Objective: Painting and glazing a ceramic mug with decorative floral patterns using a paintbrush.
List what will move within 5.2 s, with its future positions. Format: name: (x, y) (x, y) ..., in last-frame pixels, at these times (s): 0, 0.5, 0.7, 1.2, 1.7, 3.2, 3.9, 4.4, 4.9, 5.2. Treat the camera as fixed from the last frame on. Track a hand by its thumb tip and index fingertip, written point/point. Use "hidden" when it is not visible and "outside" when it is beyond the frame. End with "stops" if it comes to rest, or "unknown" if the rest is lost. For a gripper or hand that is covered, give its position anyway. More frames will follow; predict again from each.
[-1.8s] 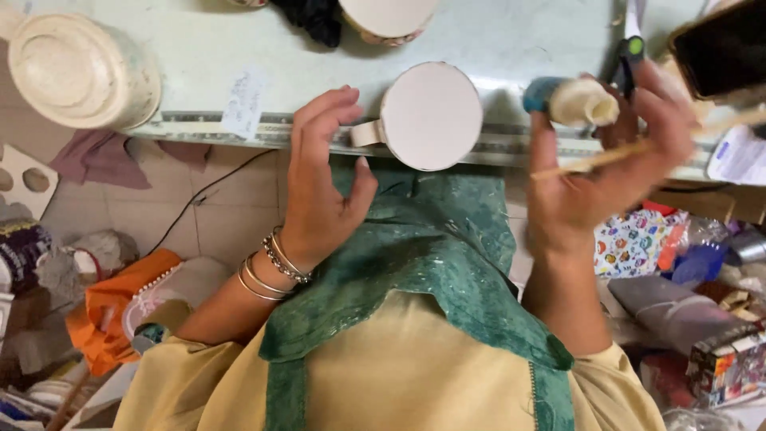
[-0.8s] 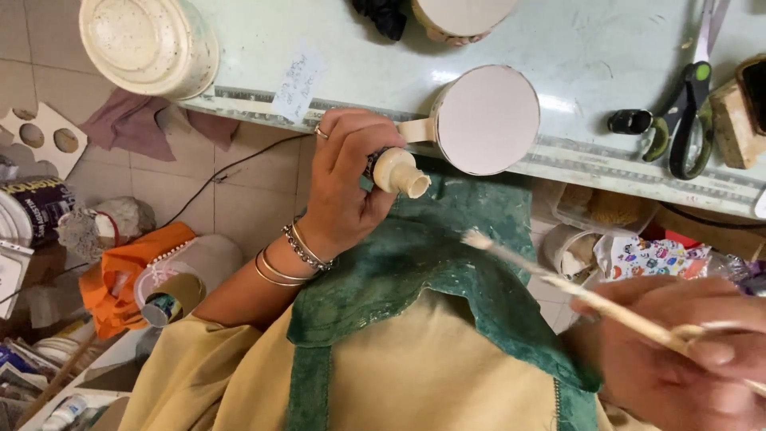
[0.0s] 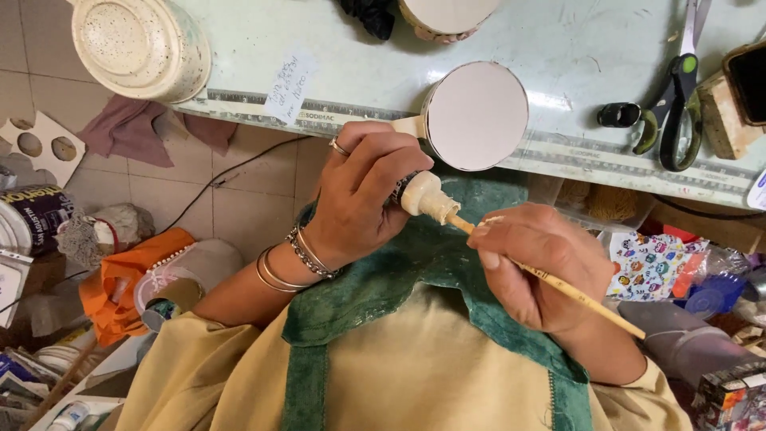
small open paint bottle with blue label: (421, 194) (388, 166) (337, 70) (360, 67) stops
long wooden paintbrush: (545, 275) (593, 284) (641, 224) (625, 196) (628, 217) (659, 242) (625, 241) (640, 251) (593, 244) (634, 254)
left hand: (421, 175)/(426, 160) (403, 157)/(392, 134) (364, 91)/(338, 49) (382, 91)/(340, 41) (429, 149)/(419, 123) (433, 162)/(427, 149) (434, 156)/(425, 144) (434, 156)/(425, 144) (433, 156)/(423, 144) (428, 148)/(417, 131)
right hand: (492, 250)/(484, 234) (606, 291)/(605, 283) (702, 261)/(690, 256) (631, 212)/(651, 201) (629, 232)/(636, 213) (648, 216)/(607, 219) (617, 230)/(597, 229) (623, 237)/(601, 236) (573, 224)/(551, 229) (620, 247)/(600, 255)

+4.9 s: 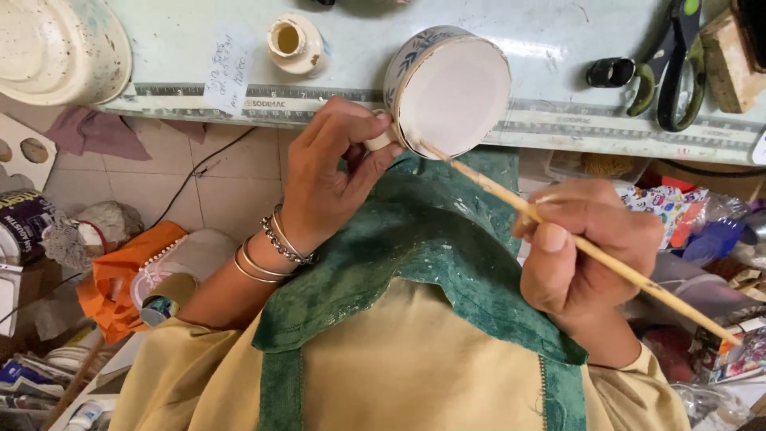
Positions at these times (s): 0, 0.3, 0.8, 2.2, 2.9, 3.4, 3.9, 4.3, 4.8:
small open paint bottle with blue label: (297, 44) (297, 44) (297, 44) (297, 44) (323, 96) (344, 116) (309, 62) (293, 40) (293, 40)
long wooden paintbrush: (577, 241) (624, 247) (552, 218) (616, 125) (511, 279) (468, 235) (619, 236) (589, 173) (592, 182)
left hand: (397, 144)/(383, 133) (390, 136)/(373, 119) (387, 136)/(373, 114) (345, 128)/(319, 97) (302, 80)/(290, 55) (324, 96)/(318, 75) (340, 76)/(284, 32) (316, 111)/(261, 87) (384, 126)/(364, 103)
right hand: (552, 222)/(531, 222) (608, 241)/(587, 246) (519, 204)/(500, 197) (676, 161)/(652, 150) (495, 289)/(512, 275) (446, 222)/(441, 198) (679, 295)/(658, 265) (595, 173)/(599, 154) (614, 210)/(600, 197)

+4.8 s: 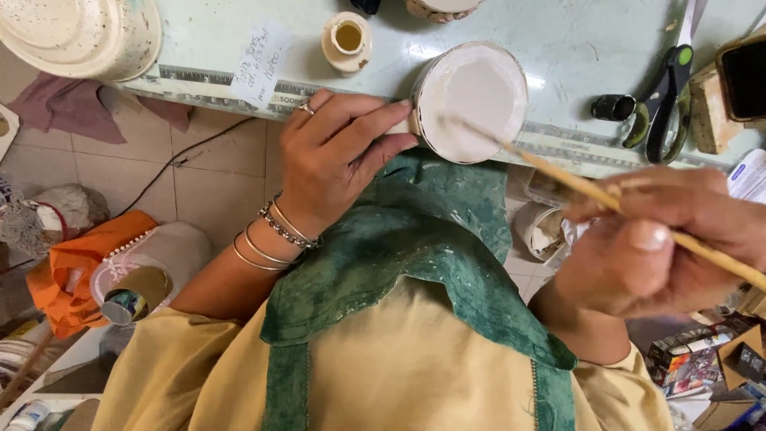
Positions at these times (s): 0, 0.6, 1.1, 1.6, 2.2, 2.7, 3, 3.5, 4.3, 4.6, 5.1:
long wooden paintbrush: (610, 202) (616, 209) (610, 197) (621, 205) (650, 226) (641, 230) (624, 183) (638, 165) (640, 199) (646, 177) (637, 176)
right hand: (629, 229)/(616, 216) (598, 198)/(568, 207) (597, 181)/(583, 188) (596, 193)/(566, 188) (642, 210)/(606, 233) (646, 216)/(619, 244) (611, 176)/(573, 181) (649, 171)/(617, 159) (647, 168)/(623, 186) (668, 176)/(611, 170) (644, 167)/(596, 150)

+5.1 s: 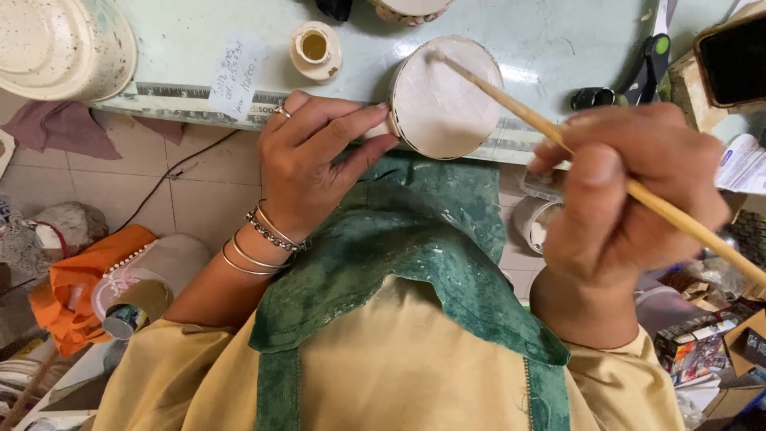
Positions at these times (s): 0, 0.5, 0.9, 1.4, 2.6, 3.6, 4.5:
long wooden paintbrush: (604, 171) (619, 155) (612, 151) (631, 170) (610, 123) (645, 177) (613, 166)
right hand: (608, 162)/(567, 146) (619, 125)/(591, 129) (614, 136)/(575, 126) (647, 156)/(620, 148) (606, 115)/(610, 108) (652, 158)/(631, 169) (600, 153)/(577, 159)

